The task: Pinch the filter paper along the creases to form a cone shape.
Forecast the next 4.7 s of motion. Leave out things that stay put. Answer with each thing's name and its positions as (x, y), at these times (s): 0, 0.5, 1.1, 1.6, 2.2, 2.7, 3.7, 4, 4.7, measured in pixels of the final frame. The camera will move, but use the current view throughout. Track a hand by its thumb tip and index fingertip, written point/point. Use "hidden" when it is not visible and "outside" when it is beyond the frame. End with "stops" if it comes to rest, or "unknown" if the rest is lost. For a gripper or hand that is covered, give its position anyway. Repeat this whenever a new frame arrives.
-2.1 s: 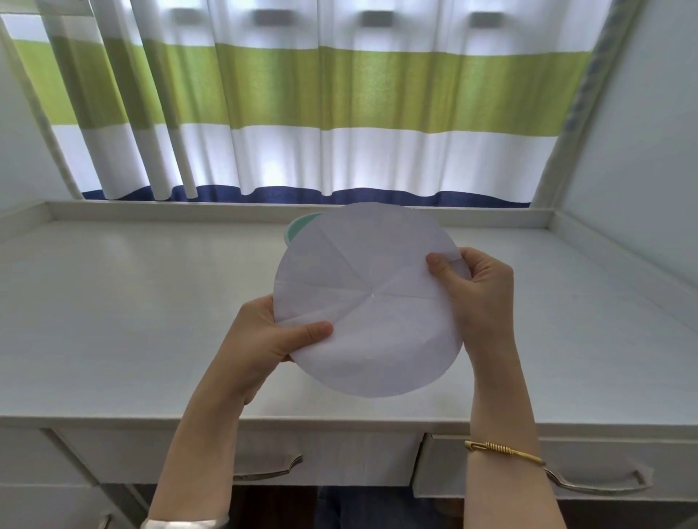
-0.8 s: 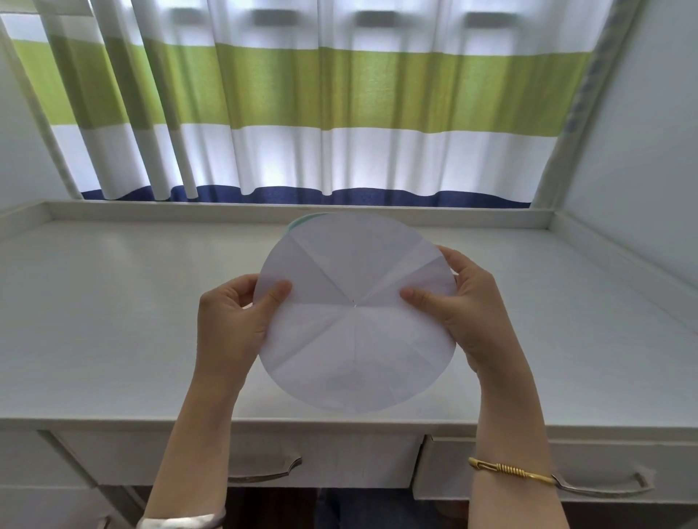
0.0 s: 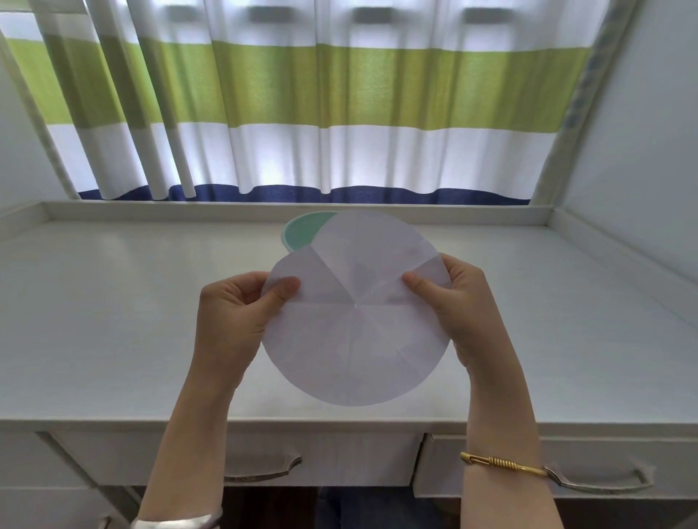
white round filter paper: (356, 308) (350, 308) (358, 283) (354, 299) (352, 312) (359, 315) (361, 324) (362, 326) (364, 358)
left hand: (299, 278)/(303, 280) (274, 269)/(273, 299) (341, 343)/(298, 268) (287, 250)/(302, 258) (313, 251)/(322, 259) (330, 248)/(341, 255) (347, 265)/(342, 259) (350, 267)/(329, 245) (352, 301)/(348, 296)
right hand: (401, 274)/(397, 261) (404, 270)/(399, 259) (414, 256)/(413, 251) (404, 264)/(400, 254) (390, 263)/(383, 258) (391, 262)/(379, 245) (392, 274)/(376, 269) (392, 276)/(375, 273) (378, 296)/(371, 279)

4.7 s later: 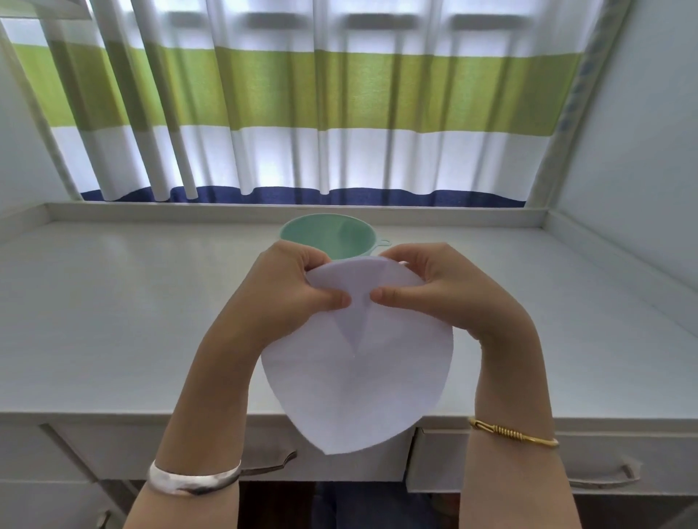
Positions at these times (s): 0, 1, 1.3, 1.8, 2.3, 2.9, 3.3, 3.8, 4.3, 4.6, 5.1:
white round filter paper: (357, 353) (366, 376) (370, 375) (369, 377) (353, 353) (354, 336) (358, 338) (355, 331) (355, 335) (351, 340) (357, 375)
left hand: (345, 298)/(341, 293) (349, 321)/(343, 326) (341, 302)/(355, 307) (333, 310)/(339, 316) (321, 290)/(329, 295) (320, 275)/(325, 286) (330, 286)/(334, 288) (328, 286)/(334, 287) (333, 284)/(337, 289) (335, 289)/(341, 291) (367, 323)/(368, 301)
right hand: (369, 293)/(364, 277) (369, 328)/(365, 314) (375, 327)/(369, 314) (380, 292)/(371, 310) (401, 324)/(384, 321) (401, 310)/(387, 305) (405, 307)/(396, 312) (399, 304)/(388, 310) (390, 301)/(384, 303) (383, 301)/(377, 294) (368, 311)/(373, 318)

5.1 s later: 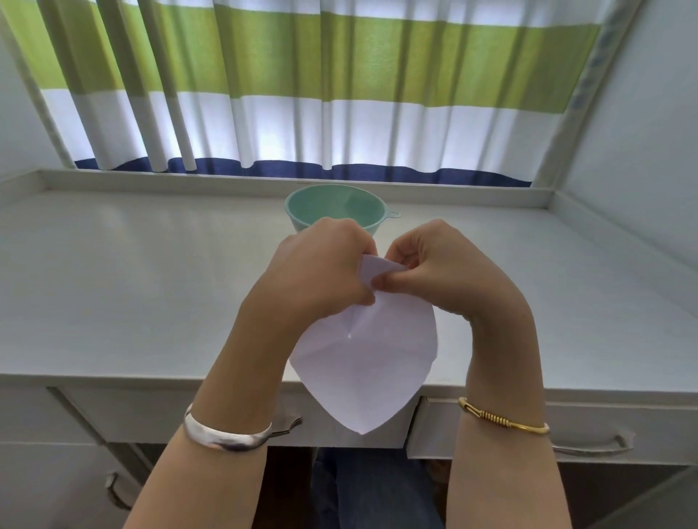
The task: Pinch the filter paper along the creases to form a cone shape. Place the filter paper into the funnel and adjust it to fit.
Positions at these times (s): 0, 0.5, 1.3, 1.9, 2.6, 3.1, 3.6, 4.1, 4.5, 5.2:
white round filter paper: (365, 344) (369, 354) (354, 358) (373, 237) (345, 163) (338, 203) (339, 216) (338, 216) (339, 216) (338, 200)
mint green plastic funnel: (336, 207) (336, 207) (336, 207) (336, 207) (336, 207) (336, 207) (345, 220) (343, 221) (345, 219) (343, 191)
left hand: (376, 293)/(378, 271) (378, 302)/(376, 293) (379, 284)/(381, 291) (330, 225)/(310, 211) (298, 168)/(295, 122) (299, 195)/(300, 163) (297, 212)/(296, 170) (301, 209)/(300, 186) (287, 186)/(291, 197) (382, 197)/(355, 232)
right hand: (377, 281)/(382, 288) (369, 284)/(403, 295) (368, 276)/(383, 282) (430, 216)/(452, 232) (401, 151)/(406, 154) (379, 200)/(378, 201) (380, 218)/(368, 210) (383, 211)/(376, 219) (383, 205)/(387, 218) (383, 210)/(387, 220)

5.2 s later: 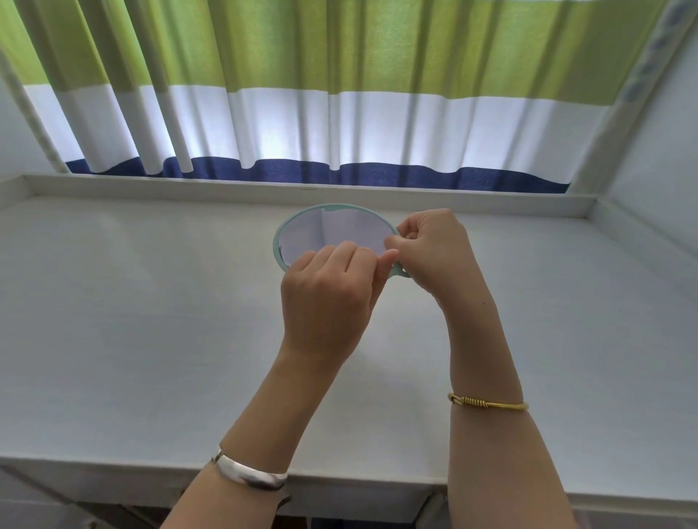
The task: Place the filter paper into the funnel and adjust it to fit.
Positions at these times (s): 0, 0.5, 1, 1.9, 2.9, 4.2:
white round filter paper: (337, 233) (339, 232) (352, 234) (359, 251) (347, 258) (348, 260)
mint green plastic funnel: (336, 245) (339, 242) (366, 282) (352, 296) (344, 300) (342, 303)
left hand: (391, 242)/(356, 279) (403, 256)/(370, 277) (371, 243)/(347, 269) (333, 243)/(319, 267) (356, 228)/(333, 233) (343, 218)/(325, 231)
right hand: (394, 240)/(399, 251) (397, 244)/(403, 253) (405, 246)/(411, 251) (411, 253)/(411, 262) (406, 248)/(409, 258) (356, 217)/(367, 236)

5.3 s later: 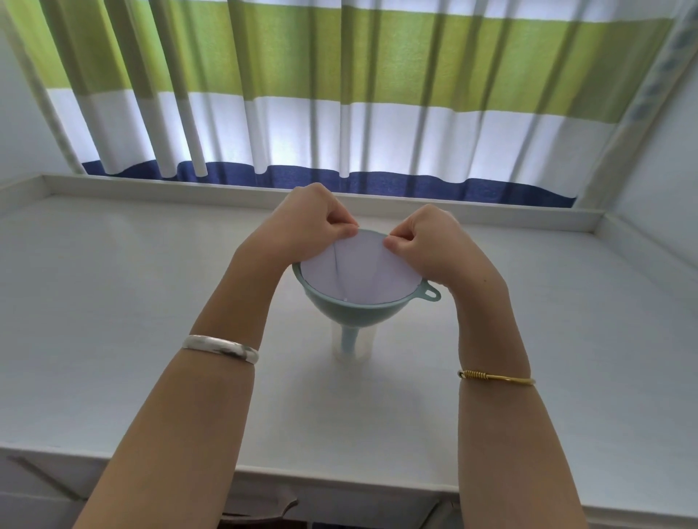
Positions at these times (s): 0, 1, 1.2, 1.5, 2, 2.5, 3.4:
white round filter paper: (359, 268) (356, 267) (361, 267) (366, 260) (365, 263) (367, 258) (370, 254)
mint green plastic funnel: (356, 311) (354, 312) (359, 314) (364, 310) (367, 315) (374, 310) (376, 306)
left hand: (353, 223)/(358, 226) (289, 239)/(302, 245) (301, 234)/(312, 241) (347, 256)/(336, 283) (359, 272)/(341, 296) (375, 272)/(348, 291) (364, 262)/(351, 283)
right hand: (393, 234)/(401, 257) (401, 235)/(397, 253) (412, 245)/(410, 263) (414, 245)/(414, 265) (416, 247)/(417, 269) (398, 269)/(400, 246) (399, 255)/(415, 230)

